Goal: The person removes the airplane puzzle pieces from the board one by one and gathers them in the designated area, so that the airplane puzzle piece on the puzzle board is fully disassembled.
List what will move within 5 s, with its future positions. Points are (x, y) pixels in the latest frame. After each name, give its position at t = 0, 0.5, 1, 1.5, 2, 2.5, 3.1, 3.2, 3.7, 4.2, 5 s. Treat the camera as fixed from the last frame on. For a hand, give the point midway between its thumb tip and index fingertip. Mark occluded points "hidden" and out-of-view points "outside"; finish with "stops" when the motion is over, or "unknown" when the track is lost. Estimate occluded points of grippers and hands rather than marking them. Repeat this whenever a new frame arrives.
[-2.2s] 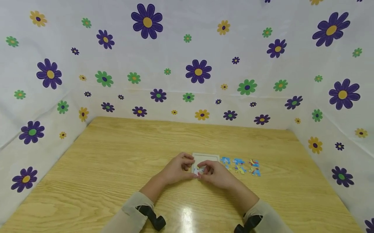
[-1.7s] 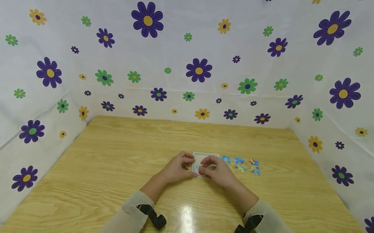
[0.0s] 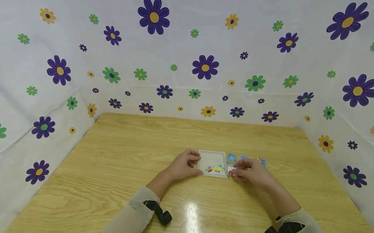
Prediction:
puzzle piece with red and yellow airplane wing: (210, 170) (210, 170) (210, 170) (210, 170) (210, 170) (210, 170) (211, 170) (212, 169) (222, 170) (238, 170) (248, 176)
right hand: (232, 168) (232, 172) (231, 172) (226, 168) (214, 167) (215, 167) (216, 166) (217, 166) (226, 166) (241, 166) (247, 173)

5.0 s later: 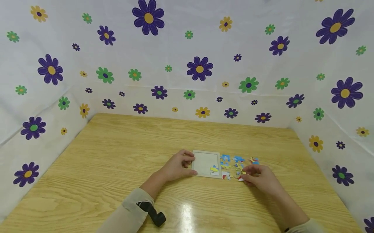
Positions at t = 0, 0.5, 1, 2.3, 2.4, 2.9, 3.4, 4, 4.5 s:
white puzzle piece with yellow and blue patch: (214, 170) (214, 170) (214, 170) (215, 170) (215, 170) (215, 170) (215, 171) (224, 167) (241, 171)
right hand: (240, 173) (240, 173) (237, 169) (214, 168) (214, 168) (213, 168) (215, 163) (229, 164) (243, 167)

